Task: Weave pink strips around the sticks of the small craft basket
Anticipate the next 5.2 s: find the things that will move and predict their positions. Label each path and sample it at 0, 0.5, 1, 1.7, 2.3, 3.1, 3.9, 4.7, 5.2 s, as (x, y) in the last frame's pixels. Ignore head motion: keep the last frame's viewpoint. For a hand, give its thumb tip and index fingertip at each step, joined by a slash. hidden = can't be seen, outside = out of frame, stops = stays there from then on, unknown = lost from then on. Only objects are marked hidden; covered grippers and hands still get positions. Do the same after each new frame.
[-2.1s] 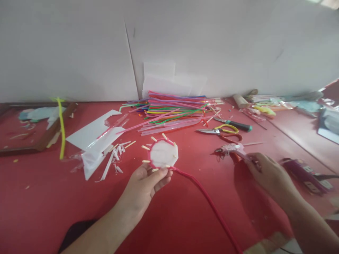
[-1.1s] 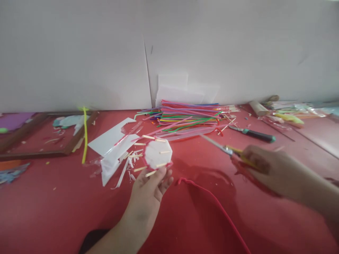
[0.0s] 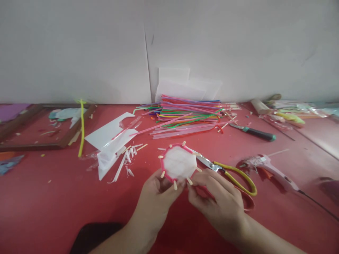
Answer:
small white craft basket with wooden sticks: (179, 163) (174, 159) (163, 152) (162, 152) (163, 153) (160, 152) (162, 150) (166, 153) (164, 153)
scissors with yellow and red handles: (220, 170) (220, 170) (219, 171) (212, 179) (213, 180) (213, 182) (214, 183) (218, 181) (217, 183)
long pink pipe cleaner: (208, 195) (209, 191) (223, 212) stops
left hand: (191, 182)/(185, 173) (181, 172)/(172, 172) (174, 164)/(167, 165) (170, 164)/(166, 167) (173, 165)/(168, 167) (173, 165)/(170, 164) (174, 163)/(172, 165) (170, 166)/(166, 166) (173, 164)/(167, 167)
right hand: (195, 181)/(190, 188) (197, 177)/(194, 180) (240, 188)/(228, 177) (212, 183)/(216, 176) (218, 182)/(218, 176) (216, 184)/(218, 181) (210, 189)/(221, 188) (219, 184)/(220, 178) (215, 189)/(226, 190)

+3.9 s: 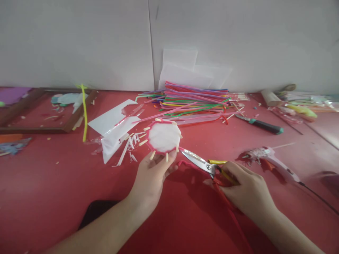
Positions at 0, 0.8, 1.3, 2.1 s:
right hand: (210, 177)/(221, 176) (219, 172)/(221, 167) (214, 177)/(226, 178) (212, 179)/(227, 181)

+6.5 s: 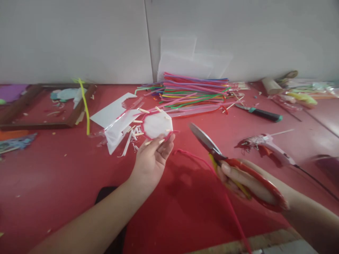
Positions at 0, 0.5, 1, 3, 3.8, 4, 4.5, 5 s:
small white craft basket with wooden sticks: (157, 126) (171, 130) (177, 135) (171, 130) (190, 141) (194, 140) stops
scissors with yellow and red handles: (214, 161) (214, 156) hidden (233, 148) stops
left hand: (163, 138)/(162, 137) (172, 145)/(170, 143) (173, 145)/(173, 145) (172, 143)/(171, 144) (190, 150)/(190, 151) (193, 150)/(194, 148) (200, 156)/(198, 151) (198, 157)/(196, 152)

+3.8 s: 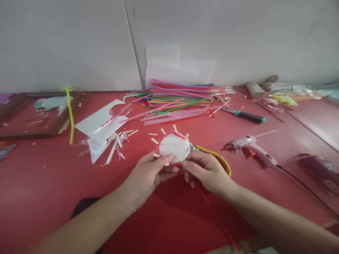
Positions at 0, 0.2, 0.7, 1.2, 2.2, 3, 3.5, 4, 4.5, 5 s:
small white craft basket with wooden sticks: (174, 147) (177, 147) (176, 149) (177, 149) (170, 139) (159, 135) (169, 140) (174, 142) stops
long pink pipe cleaner: (210, 205) (210, 205) (210, 205) (210, 205) (210, 205) (180, 163) (217, 200) (223, 209) (227, 212) (226, 211)
left hand: (174, 156)/(174, 158) (177, 156)/(177, 155) (183, 163)/(183, 158) (181, 163)/(181, 159) (173, 152)/(166, 151) (164, 146)/(160, 148) (173, 153)/(170, 152) (179, 156)/(176, 152) (181, 160)/(178, 152) (178, 157)/(178, 154)
right hand: (180, 162)/(182, 169) (183, 160)/(186, 168) (181, 165)/(183, 173) (180, 167)/(181, 172) (197, 168)/(189, 158) (193, 162)/(181, 163) (195, 159)/(191, 158) (190, 161)/(184, 160) (195, 161)/(183, 158) (191, 162)/(182, 158)

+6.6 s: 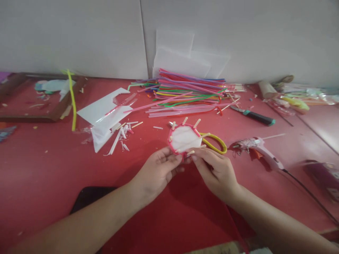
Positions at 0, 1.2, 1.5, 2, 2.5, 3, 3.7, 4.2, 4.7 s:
small white craft basket with wooden sticks: (186, 139) (189, 141) (186, 142) (178, 138) (186, 141) (188, 145) (192, 155) (190, 148) (183, 137)
long pink pipe cleaner: (229, 210) (227, 212) (228, 213) (229, 216) (238, 237) (240, 213) (214, 170) (217, 173) (233, 214)
left hand: (187, 156)/(185, 152) (191, 161)/(191, 152) (190, 161)/(189, 153) (184, 155)/(183, 151) (183, 160)/(183, 160) (178, 163)/(184, 161) (190, 173)/(194, 169) (186, 166)/(188, 160) (184, 152)/(182, 153)
right hand: (196, 158)/(186, 154) (196, 161)/(189, 159) (194, 160)/(188, 157) (192, 162)/(186, 159) (193, 172)/(189, 175) (197, 164)/(195, 166) (196, 163)/(202, 167) (200, 161)/(200, 164) (205, 158)/(199, 158)

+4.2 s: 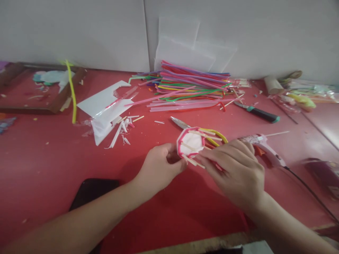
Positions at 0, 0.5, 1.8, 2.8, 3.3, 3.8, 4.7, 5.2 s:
small white craft basket with wooden sticks: (191, 143) (185, 132) (191, 138) (186, 134) (186, 136) (188, 138) (193, 133) (190, 136)
long pink pipe cleaner: (219, 168) (233, 208) (210, 168) (207, 168) (226, 163) (238, 197) (201, 158) (199, 159)
left hand: (187, 161)/(189, 155) (186, 147)/(183, 147) (192, 152)/(193, 154) (188, 149)/(185, 152) (189, 150)/(188, 148) (188, 151)/(187, 149) (195, 156)/(189, 155) (197, 158)/(198, 157)
right hand: (201, 156)/(202, 159) (207, 154)/(200, 153) (198, 157)/(198, 160) (194, 160)/(189, 159) (202, 153)/(199, 146) (200, 152)/(197, 150) (205, 151)/(203, 150) (204, 153)/(201, 150)

